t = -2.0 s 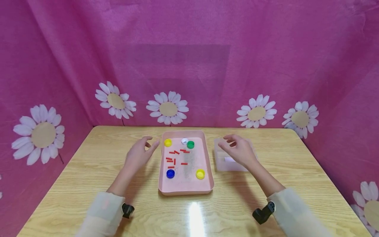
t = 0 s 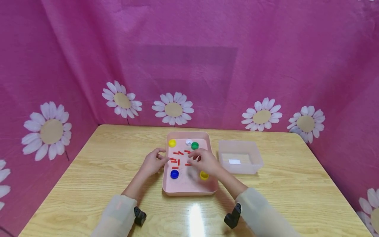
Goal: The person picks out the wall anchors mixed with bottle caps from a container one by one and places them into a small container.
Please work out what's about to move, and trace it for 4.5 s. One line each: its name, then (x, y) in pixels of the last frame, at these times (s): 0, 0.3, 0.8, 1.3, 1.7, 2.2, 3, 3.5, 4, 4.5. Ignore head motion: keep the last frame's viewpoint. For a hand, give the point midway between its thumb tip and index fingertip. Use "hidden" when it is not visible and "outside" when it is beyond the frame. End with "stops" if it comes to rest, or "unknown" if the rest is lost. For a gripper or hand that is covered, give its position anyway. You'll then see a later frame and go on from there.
red wall anchor: (188, 165) (188, 165) (188, 165) (187, 164) (187, 161) (195, 152) (216, 145) (228, 145) (232, 148) (232, 150)
right hand: (191, 158) (191, 160) (190, 163) (189, 163) (190, 161) (199, 152) (219, 145) (230, 146) (235, 148) (235, 149)

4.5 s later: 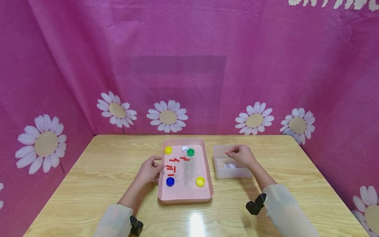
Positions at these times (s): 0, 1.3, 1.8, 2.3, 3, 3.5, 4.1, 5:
red wall anchor: (227, 153) (221, 162) stops
right hand: (229, 153) (221, 148) (212, 149) (200, 150) (189, 155) (187, 158) (188, 158) (187, 154)

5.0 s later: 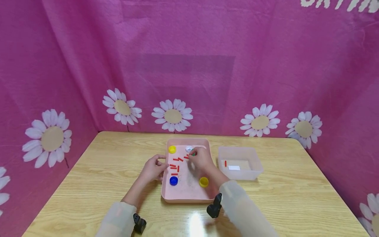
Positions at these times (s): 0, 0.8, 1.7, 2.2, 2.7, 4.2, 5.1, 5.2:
red wall anchor: (189, 155) (198, 149) (217, 148) (229, 153) (231, 158) (230, 164) stops
right hand: (191, 154) (201, 148) (220, 148) (231, 152) (232, 157) (232, 156) (224, 147) (223, 147)

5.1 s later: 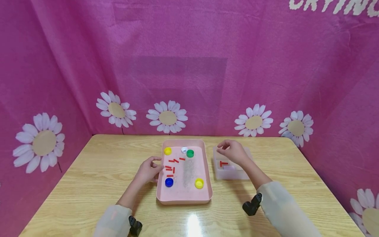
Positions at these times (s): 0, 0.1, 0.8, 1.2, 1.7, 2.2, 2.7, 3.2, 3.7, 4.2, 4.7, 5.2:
right hand: (219, 147) (218, 147) (200, 148) (192, 153) (187, 156) (185, 159) (186, 159) (185, 158) (184, 160) (185, 158) (185, 157) (191, 156)

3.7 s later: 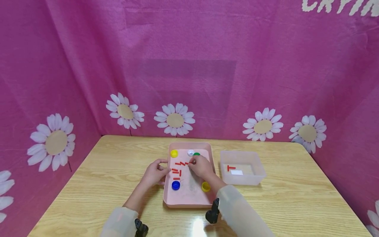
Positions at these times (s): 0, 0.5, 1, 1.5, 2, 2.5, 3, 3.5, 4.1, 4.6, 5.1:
red wall anchor: (188, 163) (188, 162) (189, 160) (194, 160) (203, 158) (220, 158) (229, 160) (236, 164) (235, 165) (232, 166) (236, 167)
right hand: (191, 162) (192, 161) (192, 160) (198, 159) (207, 157) (223, 158) (233, 160) (239, 163) (237, 164) stops

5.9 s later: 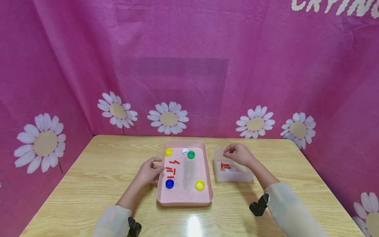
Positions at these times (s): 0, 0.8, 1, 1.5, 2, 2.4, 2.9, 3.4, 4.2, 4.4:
red wall anchor: (176, 162) (176, 162) (176, 162) (176, 162) (176, 162) (176, 162) (177, 162) (178, 161) (181, 158) (183, 156)
right hand: (225, 152) (206, 151) (201, 152) (190, 156) (183, 159) (182, 161) (180, 162) (183, 161) (186, 157) (188, 156)

